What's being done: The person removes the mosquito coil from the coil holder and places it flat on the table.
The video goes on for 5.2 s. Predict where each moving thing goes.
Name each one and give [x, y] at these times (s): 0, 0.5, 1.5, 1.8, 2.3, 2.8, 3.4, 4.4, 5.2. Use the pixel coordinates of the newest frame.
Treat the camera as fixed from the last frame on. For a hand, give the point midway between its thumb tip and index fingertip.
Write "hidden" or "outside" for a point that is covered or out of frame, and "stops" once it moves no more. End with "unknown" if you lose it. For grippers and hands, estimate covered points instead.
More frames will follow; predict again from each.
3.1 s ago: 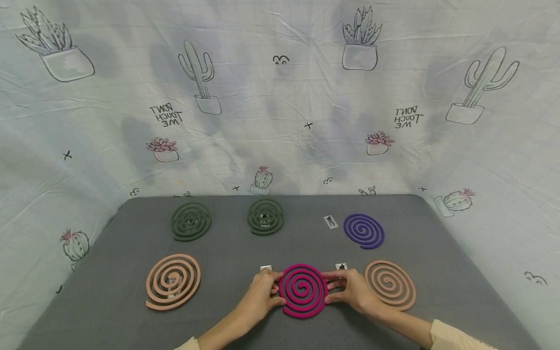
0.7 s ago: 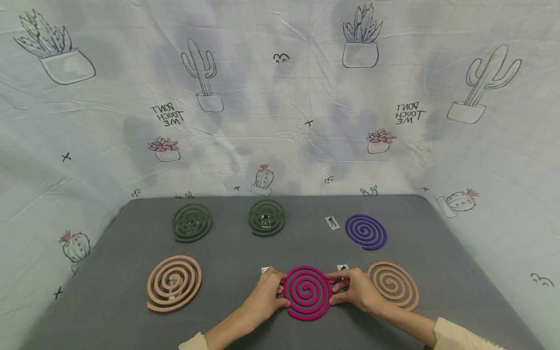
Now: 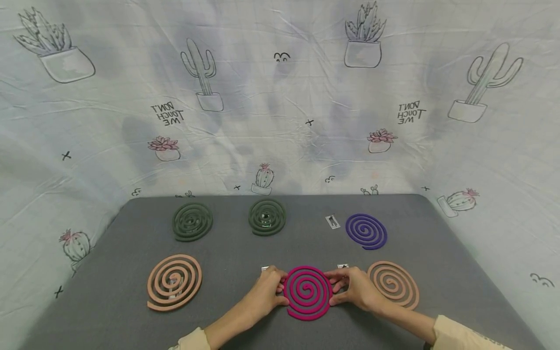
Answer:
dark green mosquito coil: [267, 218] [267, 218] [267, 218] [267, 218] [267, 218] [268, 218] [267, 219] [274, 214] [285, 215]
left hand: [285, 294] [286, 294] [253, 221] [249, 211] [246, 212] [248, 218] [248, 219] [255, 215] [266, 217]
right hand: [325, 292] [325, 293] [316, 230] [302, 216] [289, 217] [282, 218] [281, 220] [288, 213] [299, 213]

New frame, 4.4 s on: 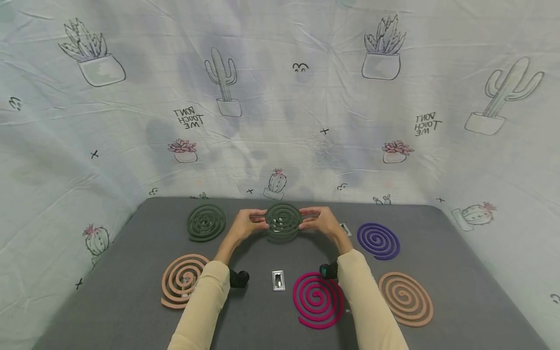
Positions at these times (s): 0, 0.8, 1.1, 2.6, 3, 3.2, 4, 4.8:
dark green mosquito coil: [283, 222] [294, 224] [297, 223] [304, 238] [305, 240] [306, 241] stops
left hand: [265, 221] [275, 224] [279, 225] [287, 236] [287, 239] stops
right hand: [298, 221] [309, 222] [312, 223] [321, 239] [322, 241] [322, 243] stops

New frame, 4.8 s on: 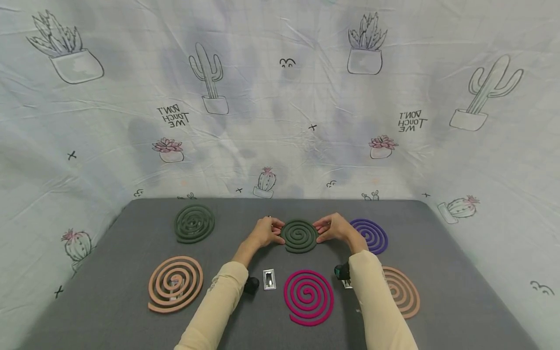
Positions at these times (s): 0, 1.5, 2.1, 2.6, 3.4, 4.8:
left hand: [281, 236] [259, 233] [185, 258] [149, 271] [147, 284] [148, 287]
right hand: [314, 237] [314, 227] [274, 256] [227, 273] [193, 286] [189, 286]

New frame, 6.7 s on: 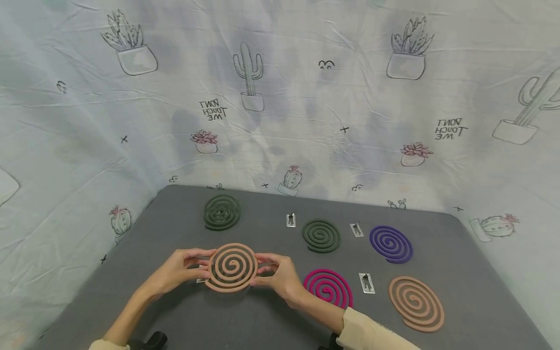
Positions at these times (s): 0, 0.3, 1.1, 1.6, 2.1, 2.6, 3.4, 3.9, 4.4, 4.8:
tan mosquito coil: [233, 266] [237, 268] [244, 273] [242, 277] [242, 280] stops
left hand: [211, 265] [217, 266] [223, 272] [222, 276] stops
right hand: [248, 273] [253, 274] [259, 280] [257, 282] [256, 286] stops

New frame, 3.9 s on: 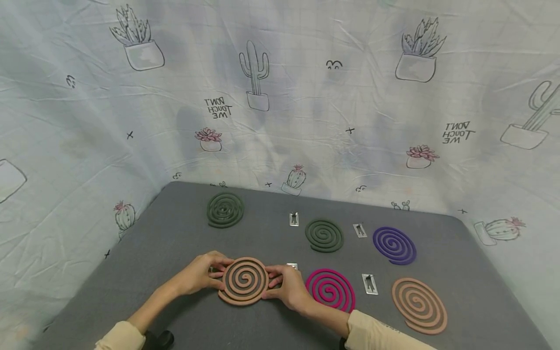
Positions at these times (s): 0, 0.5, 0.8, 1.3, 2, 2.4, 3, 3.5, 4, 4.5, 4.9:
left hand: [225, 279] [225, 279] [226, 278] [224, 277] [227, 277] [226, 265] [199, 212] [196, 202] [206, 196] stops
right hand: [259, 286] [259, 286] [259, 286] [258, 287] [260, 287] [262, 270] [255, 214] [248, 205] [246, 201] [241, 203] [240, 202]

